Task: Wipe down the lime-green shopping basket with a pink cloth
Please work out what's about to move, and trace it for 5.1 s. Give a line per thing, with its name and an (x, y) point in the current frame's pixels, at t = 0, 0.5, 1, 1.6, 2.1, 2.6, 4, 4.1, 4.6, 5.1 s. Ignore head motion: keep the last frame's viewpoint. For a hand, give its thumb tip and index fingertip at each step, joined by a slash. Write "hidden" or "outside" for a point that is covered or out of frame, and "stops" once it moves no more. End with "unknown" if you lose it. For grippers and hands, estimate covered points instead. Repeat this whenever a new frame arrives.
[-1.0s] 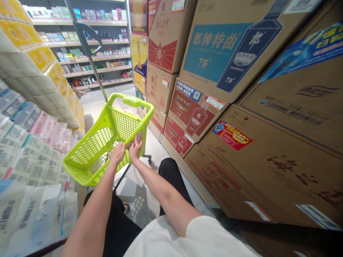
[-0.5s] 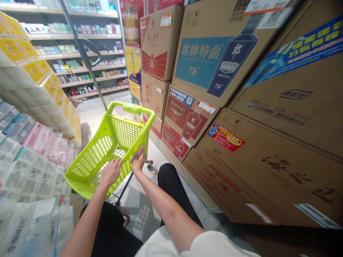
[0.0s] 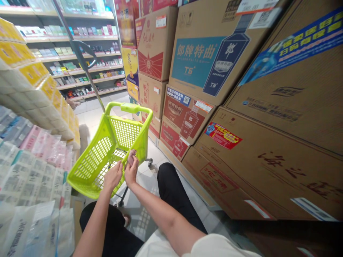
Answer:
lime-green shopping basket cart: (112, 153) (111, 153) (109, 154) (108, 154) (107, 155) (105, 156) (106, 163) stops
pink cloth: (131, 157) (130, 161) (130, 166) (121, 170) (119, 180) (111, 182) (141, 129) (140, 129) (134, 143) (130, 151)
left hand: (121, 166)/(122, 163) (115, 169)/(116, 172) (112, 175)/(112, 175) (104, 175)/(110, 176) (92, 180)/(107, 180) (86, 188)/(102, 183) (113, 161)/(121, 159) (117, 156)/(124, 154) (122, 155)/(128, 153) (112, 164)/(119, 163)
right hand: (131, 165)/(133, 157) (129, 167)/(129, 160) (131, 170)/(130, 161) (123, 178)/(121, 169) (120, 184)/(119, 176) (114, 194)/(110, 187) (145, 137)/(138, 131) (144, 136)/(137, 132) (140, 145)/(132, 142) (137, 148)/(129, 147)

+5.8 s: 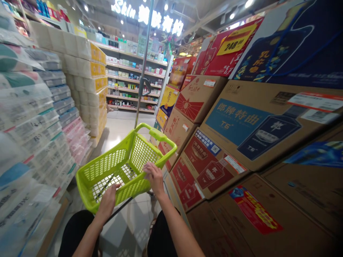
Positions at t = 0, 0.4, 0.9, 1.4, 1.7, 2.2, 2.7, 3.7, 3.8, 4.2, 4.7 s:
pink cloth: (148, 169) (140, 174) (133, 182) (132, 181) (130, 181) (117, 192) (102, 202) (144, 182) (156, 180) (156, 171) (159, 170)
left hand: (114, 184)/(120, 185) (108, 186)/(115, 187) (104, 189)/(112, 189) (97, 193)/(106, 192) (89, 196)/(100, 195) (78, 197)/(92, 195) (76, 200)/(90, 198) unknown
right hand: (148, 176)/(142, 171) (143, 181)/(136, 175) (138, 187)/(130, 183) (133, 190)/(125, 183) (130, 193)/(123, 186) (125, 198)/(117, 191) (110, 208)/(101, 205) (148, 192)/(144, 182) (158, 187)/(156, 177) (158, 174)/(154, 167) (159, 173)/(156, 166)

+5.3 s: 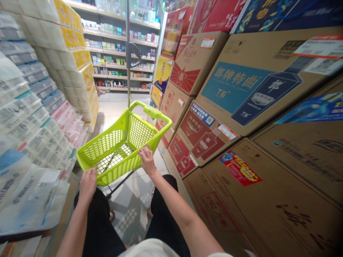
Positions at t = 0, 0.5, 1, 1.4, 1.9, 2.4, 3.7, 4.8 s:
lime-green shopping basket cart: (121, 146) (120, 144) (122, 145) (122, 146) (124, 147) (126, 144) hidden (127, 142)
pink cloth: (144, 152) (142, 153) (148, 149) (140, 155) (124, 171) (132, 166) (113, 175) (121, 167)
left hand: (94, 169)/(99, 168) (95, 169)/(101, 168) (95, 168)/(103, 169) (87, 170)/(97, 170) (94, 172)/(103, 172) (97, 171)/(108, 168) unknown
right hand: (148, 151)/(144, 147) (142, 155)/(137, 152) (142, 156)/(138, 151) (139, 159)/(135, 154) (129, 170)/(123, 167) (131, 170)/(128, 164) (119, 173)/(115, 172) (122, 176)/(117, 172)

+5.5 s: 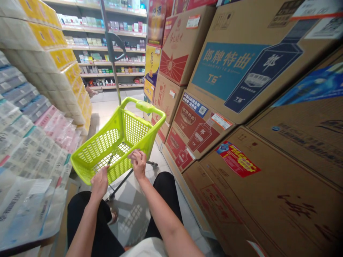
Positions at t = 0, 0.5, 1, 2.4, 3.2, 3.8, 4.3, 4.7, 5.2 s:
pink cloth: (135, 156) (142, 153) (151, 150) (138, 157) (138, 167) (144, 168) (144, 169) (136, 174) (125, 180)
left hand: (104, 169)/(110, 168) (109, 169)/(112, 166) (112, 169)/(113, 166) (121, 169)/(123, 171) (120, 172)/(122, 168) (113, 174)/(120, 169) (110, 175)/(116, 167) (101, 176)/(110, 168) (94, 178)/(103, 169)
right hand: (137, 163)/(133, 158) (145, 156)/(141, 152) (152, 146)/(151, 142) (138, 162)/(135, 154) (142, 173)/(135, 165) (143, 176)/(137, 169) (143, 176)/(138, 168) (137, 181)/(131, 173) (124, 186)/(117, 181)

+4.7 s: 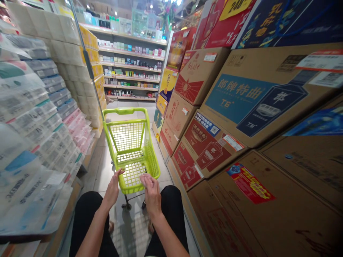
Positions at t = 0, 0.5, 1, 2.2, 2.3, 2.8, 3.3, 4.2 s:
lime-green shopping basket cart: (131, 152) (130, 152) (130, 153) (132, 147) (132, 146) (131, 146) stops
pink cloth: (146, 179) (135, 183) (134, 184) (163, 174) (158, 177) (153, 177) (146, 177) (139, 183)
left hand: (115, 175)/(122, 169) (108, 176)/(116, 168) (109, 176)/(116, 170) (127, 181)/(128, 174) (127, 181)/(127, 173) (126, 177)/(126, 171) (124, 176)/(125, 169) (122, 172)/(118, 163)
right hand: (146, 186)/(141, 178) (133, 189)/(128, 182) (139, 190)/(132, 183) (163, 180)/(163, 170) (159, 183)/(158, 172) (154, 181)/(154, 172) (146, 183)/(145, 173) (141, 185)/(138, 178)

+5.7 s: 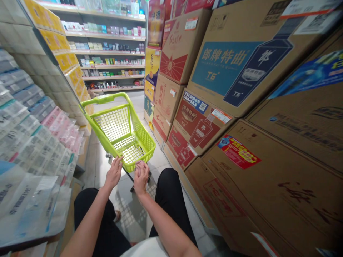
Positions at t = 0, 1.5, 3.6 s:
pink cloth: (140, 168) (130, 159) (139, 171)
left hand: (121, 163)/(123, 158) (131, 149)/(133, 149) (134, 160)/(139, 155)
right hand: (136, 172)/(133, 167) (130, 161)/(127, 155) (142, 169)/(146, 166)

